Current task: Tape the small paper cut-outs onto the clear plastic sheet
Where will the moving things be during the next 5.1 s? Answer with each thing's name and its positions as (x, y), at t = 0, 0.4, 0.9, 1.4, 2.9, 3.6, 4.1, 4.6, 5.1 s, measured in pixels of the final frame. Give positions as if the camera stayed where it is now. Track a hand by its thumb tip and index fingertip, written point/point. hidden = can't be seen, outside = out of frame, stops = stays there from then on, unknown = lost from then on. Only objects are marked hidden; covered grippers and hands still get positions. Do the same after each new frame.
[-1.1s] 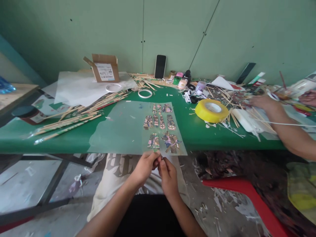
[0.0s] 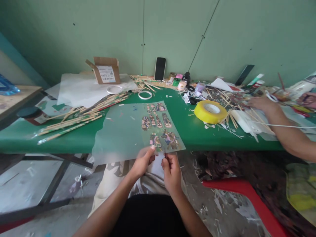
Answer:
clear plastic sheet with paper cut-outs: (137, 128) (136, 128) (135, 128) (134, 127) (145, 127) (154, 126) (145, 125) stops
slim purple craft knife: (165, 156) (165, 154) (163, 153) (160, 153) (175, 160) (182, 157) (175, 156) (164, 156) (170, 153)
right hand: (165, 159)/(163, 156) (163, 155)/(161, 149) (163, 155)/(160, 150) (160, 156)/(157, 151) (170, 149)/(165, 156) (176, 147)/(173, 155) (169, 147)/(166, 155) (168, 155)/(163, 160) (167, 156)/(163, 156)

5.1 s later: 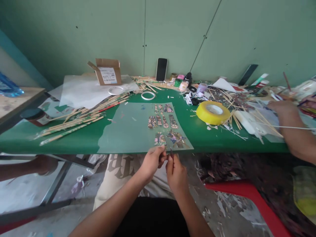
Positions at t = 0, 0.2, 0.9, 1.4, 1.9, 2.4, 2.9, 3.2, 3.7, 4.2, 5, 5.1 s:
clear plastic sheet with paper cut-outs: (146, 126) (146, 127) (144, 129) (147, 130) (144, 130) (145, 130) (141, 128) (139, 130) (137, 128) (143, 125) (149, 122) (147, 122)
slim purple craft knife: (171, 155) (171, 155) (169, 159) (171, 160) (171, 162) (171, 160) (169, 160) (169, 158) (168, 159) (175, 163) (175, 155) (173, 156)
left hand: (165, 144)/(163, 155) (166, 148)/(165, 157) (167, 152)/(165, 161) (170, 151)/(170, 161) (171, 154)/(169, 164) (170, 153)/(170, 163) (165, 149)/(165, 158) (165, 149)/(165, 159) (163, 147)/(165, 156) (162, 142)/(160, 158) (170, 140)/(170, 150) (169, 140)/(169, 150)
right hand: (169, 158)/(164, 158) (169, 159)/(165, 157) (167, 159)/(166, 158) (167, 160)/(167, 158) (168, 162)/(166, 159) (166, 163)/(165, 161) (167, 163)/(162, 159) (167, 161)/(162, 157) (168, 162)/(165, 157) (171, 171)/(167, 163) (171, 164)/(168, 158) (171, 164)/(168, 157)

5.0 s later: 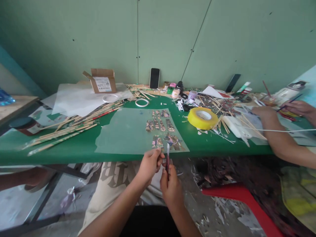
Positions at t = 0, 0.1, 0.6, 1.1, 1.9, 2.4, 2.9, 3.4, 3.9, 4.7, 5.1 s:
clear plastic sheet with paper cut-outs: (142, 130) (140, 130) (140, 130) (140, 134) (142, 131) (141, 130) (140, 132) (143, 133) (139, 136) (143, 137) (143, 137)
slim purple craft knife: (168, 161) (166, 162) (164, 165) (166, 162) (165, 164) (164, 164) (165, 165) (165, 167) (165, 164) (163, 169) (162, 171)
left hand: (162, 147)/(162, 157) (161, 147)/(162, 157) (161, 149)/(160, 158) (161, 154)/(163, 162) (161, 159)/(161, 166) (161, 159)/(159, 167) (162, 161)/(161, 168) (161, 162)/(160, 169) (161, 161)/(158, 168) (156, 152)/(150, 162) (154, 153)/(148, 165)
right hand: (164, 171)/(162, 164) (164, 171)/(161, 164) (163, 171)/(161, 164) (160, 169)/(161, 159) (162, 168)/(162, 159) (162, 167)/(164, 158) (162, 169)/(165, 160) (163, 172)/(165, 163) (163, 168)/(163, 160) (157, 164)/(156, 156) (157, 165)/(156, 156)

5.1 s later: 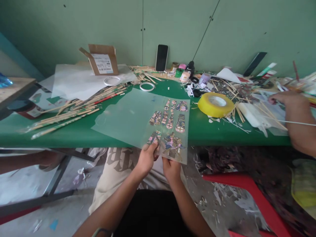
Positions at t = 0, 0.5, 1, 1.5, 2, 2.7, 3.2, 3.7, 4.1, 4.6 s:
clear plastic sheet with paper cut-outs: (147, 123) (144, 121) (145, 123) (145, 125) (143, 123) (143, 124) (143, 126) (139, 125) (137, 125) (136, 129)
slim purple craft knife: (167, 157) (167, 154) (168, 151) (169, 148) (169, 149) (167, 150) (167, 150) (166, 153) (166, 155) hidden
left hand: (159, 140)/(153, 152) (161, 141)/(156, 155) (161, 141)/(160, 156) (165, 143)/(161, 160) (166, 142)/(164, 157) (162, 145)/(162, 159) (165, 149)/(163, 163) (162, 146)/(160, 165) (160, 147)/(160, 162) (161, 150)/(161, 165)
right hand: (162, 152)/(161, 143) (163, 151)/(160, 143) (162, 153)/(159, 145) (167, 151)/(168, 140) (164, 153)/(165, 145) (162, 153)/(163, 142) (161, 152)/(163, 141) unknown

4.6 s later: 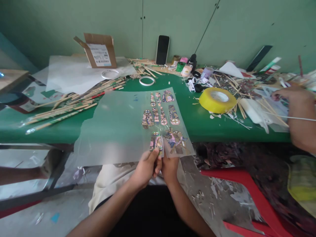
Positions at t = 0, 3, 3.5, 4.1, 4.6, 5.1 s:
clear plastic sheet with paper cut-outs: (135, 124) (143, 110) (142, 108) (144, 109) (155, 109) (149, 110)
left hand: (161, 146)/(161, 162) (142, 147)/(139, 151) (151, 134)/(148, 149) (155, 135)/(152, 145) (157, 133)/(156, 143) (154, 135)/(148, 151)

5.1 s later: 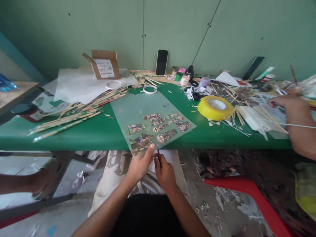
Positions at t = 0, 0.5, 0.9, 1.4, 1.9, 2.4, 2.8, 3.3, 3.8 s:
left hand: (155, 143)/(149, 159) (152, 143)/(151, 155) (157, 147)/(153, 161) (153, 146)/(151, 152) (155, 146)/(150, 153) (154, 145)/(149, 153) (154, 146)/(150, 152) stops
right hand: (157, 158)/(153, 156) (154, 158)/(155, 156) (157, 153)/(157, 153) (160, 154)/(158, 152) (160, 153)/(159, 151) (159, 154)/(155, 152) (159, 154)/(154, 154) (157, 154)/(153, 152) (159, 153)/(152, 153)

